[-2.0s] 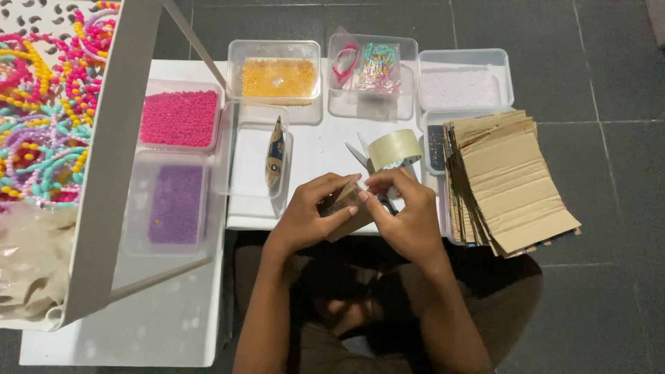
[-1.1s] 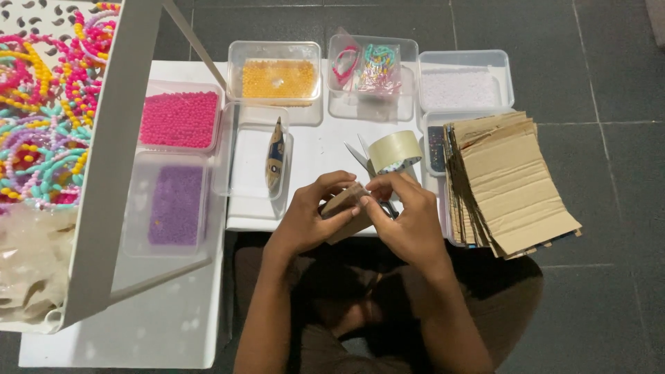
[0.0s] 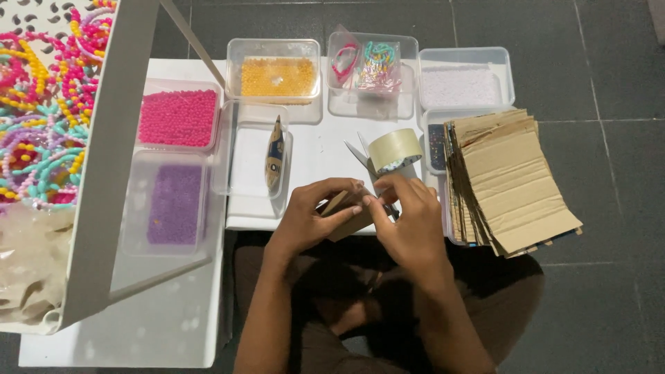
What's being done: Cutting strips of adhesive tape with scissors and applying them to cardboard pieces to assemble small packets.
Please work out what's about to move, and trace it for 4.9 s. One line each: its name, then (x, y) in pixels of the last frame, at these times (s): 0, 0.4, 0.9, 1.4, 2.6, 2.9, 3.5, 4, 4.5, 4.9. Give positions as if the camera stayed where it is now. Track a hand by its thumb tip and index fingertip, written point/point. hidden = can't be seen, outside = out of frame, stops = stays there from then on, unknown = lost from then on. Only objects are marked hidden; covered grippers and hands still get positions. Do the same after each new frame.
small folded cardboard packet: (346, 212) (347, 216) (345, 217) (348, 213) (349, 214) (354, 217) (352, 223) (353, 209) (359, 200) (365, 208)
left hand: (359, 210)/(355, 190) (361, 202)/(351, 190) (361, 200)/(347, 196) (365, 211)/(347, 197) (366, 216)/(340, 193) (370, 222)/(347, 194) (374, 223)/(371, 214) (370, 208)/(362, 196) (370, 195)/(359, 185) (358, 195)/(365, 199)
right hand: (367, 198)/(375, 188) (361, 203)/(368, 195) (360, 206)/(364, 198) (363, 185)/(366, 191) (367, 188)/(366, 206) (370, 196)/(371, 212) (366, 201)/(376, 193) (377, 207)/(372, 182) (367, 195)/(365, 188) (373, 202)/(372, 197)

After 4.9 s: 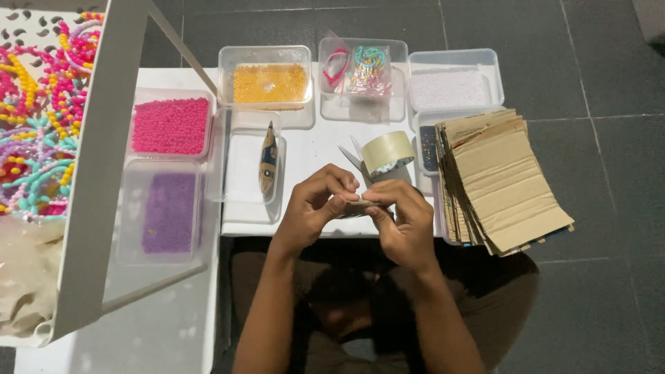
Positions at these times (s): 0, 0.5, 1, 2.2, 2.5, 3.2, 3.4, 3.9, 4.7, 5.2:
small folded cardboard packet: (354, 209) (348, 215) (349, 203) (331, 200) stops
roll of clear tape: (388, 154) (388, 154) (388, 154) (381, 154) (375, 183) (364, 164) stops
left hand: (348, 196)/(355, 200) (339, 199)/(344, 207) (348, 205)/(343, 164) (333, 175)/(325, 156) (352, 204)/(336, 161) (337, 182)/(329, 145) (362, 179)/(348, 149) (357, 170)/(348, 158) (344, 168)/(342, 167) (332, 167)/(339, 171)
right hand: (364, 202)/(363, 198) (358, 210)/(356, 203) (353, 202)/(353, 188) (384, 171)/(403, 132) (385, 203)/(401, 154) (369, 189)/(388, 149) (364, 179)/(379, 150) (370, 185)/(377, 156) (363, 184)/(366, 161) (358, 183)/(399, 138)

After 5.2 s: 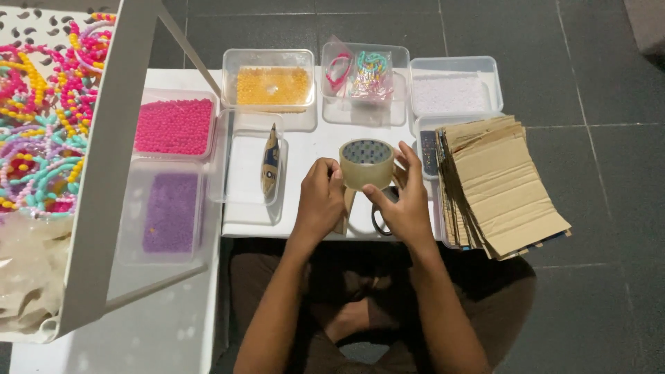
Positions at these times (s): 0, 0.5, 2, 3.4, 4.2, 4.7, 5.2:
roll of clear tape: (367, 164) (372, 170) (379, 174) (347, 157) (337, 136) (354, 137) (367, 138)
black-handled scissors: (381, 199) (381, 199) (381, 199) (378, 190) (388, 184) (370, 214) (369, 203)
left hand: (335, 171)/(341, 174) (340, 175)/(345, 182) (335, 174)/(346, 179) (313, 159)/(320, 166) (307, 148)/(312, 151) (308, 145)/(310, 150) (319, 147)/(321, 151)
right hand: (360, 187)/(401, 143) (366, 185)/(398, 147) (397, 174)/(394, 153) (381, 216)/(385, 193) (386, 215)/(395, 176) (373, 243)/(356, 222) (374, 229)/(355, 214)

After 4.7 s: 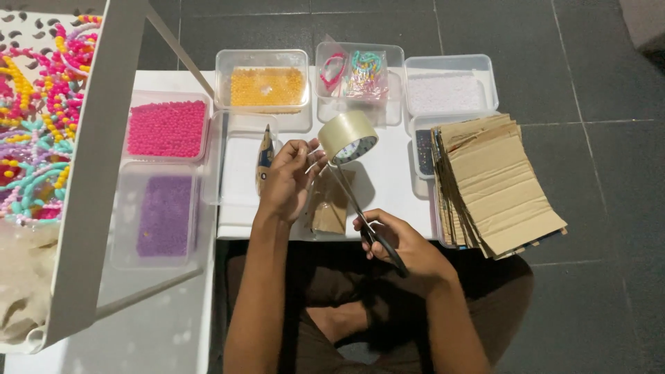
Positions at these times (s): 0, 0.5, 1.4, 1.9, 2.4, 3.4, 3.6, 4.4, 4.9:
roll of clear tape: (347, 137) (361, 138) (378, 137) stops
black-handled scissors: (363, 216) (361, 205) (370, 187) stops
cut strip of clear tape: hidden hidden hidden (347, 153) (341, 154) (327, 169) (332, 170) (338, 179) (333, 177)
left hand: (301, 146)/(303, 150) (313, 147)/(315, 151) (336, 143)/(339, 150) (336, 143)/(340, 149) (330, 145)/(332, 150) (324, 169)/(327, 173) (329, 169)/(332, 173) (337, 177)/(345, 176) (330, 177)/(336, 167)
right hand: (367, 244)/(351, 223) (368, 231)/(349, 215) (380, 194)/(361, 191) (377, 192)/(364, 189) (358, 206)/(372, 191) (369, 206)/(379, 183) (352, 189)/(347, 175) (343, 188)/(342, 174) (347, 177)/(358, 167)

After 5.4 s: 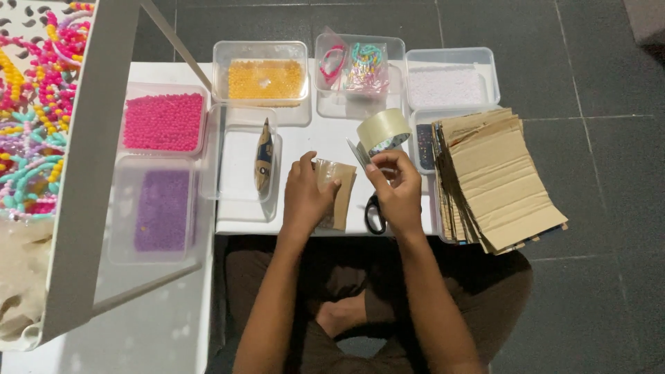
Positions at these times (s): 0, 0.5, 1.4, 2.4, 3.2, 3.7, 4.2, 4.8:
small folded cardboard packet: (335, 194) (338, 180) (344, 185) stops
cut strip of clear tape: (363, 161) (358, 175) (352, 180) (346, 176) (346, 177) (347, 178) (347, 179) hidden
left hand: (338, 183)/(314, 154) (342, 190)/(331, 162) (336, 176)/(336, 161) (338, 176)/(341, 162) (338, 177)/(341, 162) (338, 176)/(341, 162) (337, 175)/(342, 161) (371, 205)/(352, 160)
right hand: (366, 167)/(371, 164) (365, 178)/(369, 169) (361, 185)/(370, 166) (355, 183)/(364, 165) (355, 182)/(363, 162) (360, 187)/(365, 161) (360, 187)/(365, 162) (365, 194)/(363, 160)

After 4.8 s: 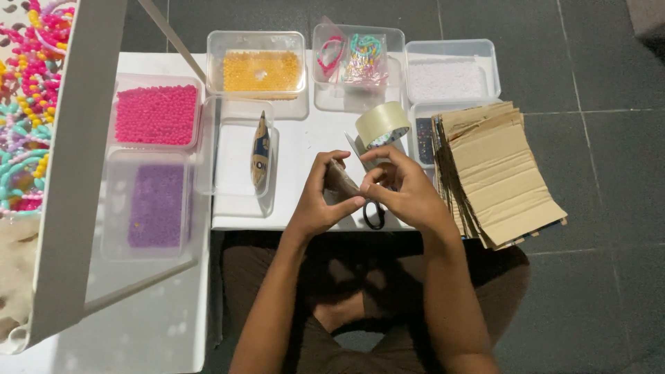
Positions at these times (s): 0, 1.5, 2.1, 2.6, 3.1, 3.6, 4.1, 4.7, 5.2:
left hand: (369, 203)/(350, 157) (366, 201)/(351, 159) (348, 183)/(350, 163) (340, 174)/(352, 159) (336, 171)/(353, 159) (336, 171)/(352, 161) (331, 171)/(343, 159) (330, 174)/(321, 141) (324, 168)/(339, 165)
right hand: (363, 192)/(361, 157) (367, 188)/(371, 171) (364, 203)/(342, 167) (330, 215)/(345, 168) (356, 201)/(376, 171) (360, 202)/(370, 200) (345, 206)/(364, 188) (362, 190)/(363, 176) (361, 192)/(362, 177)

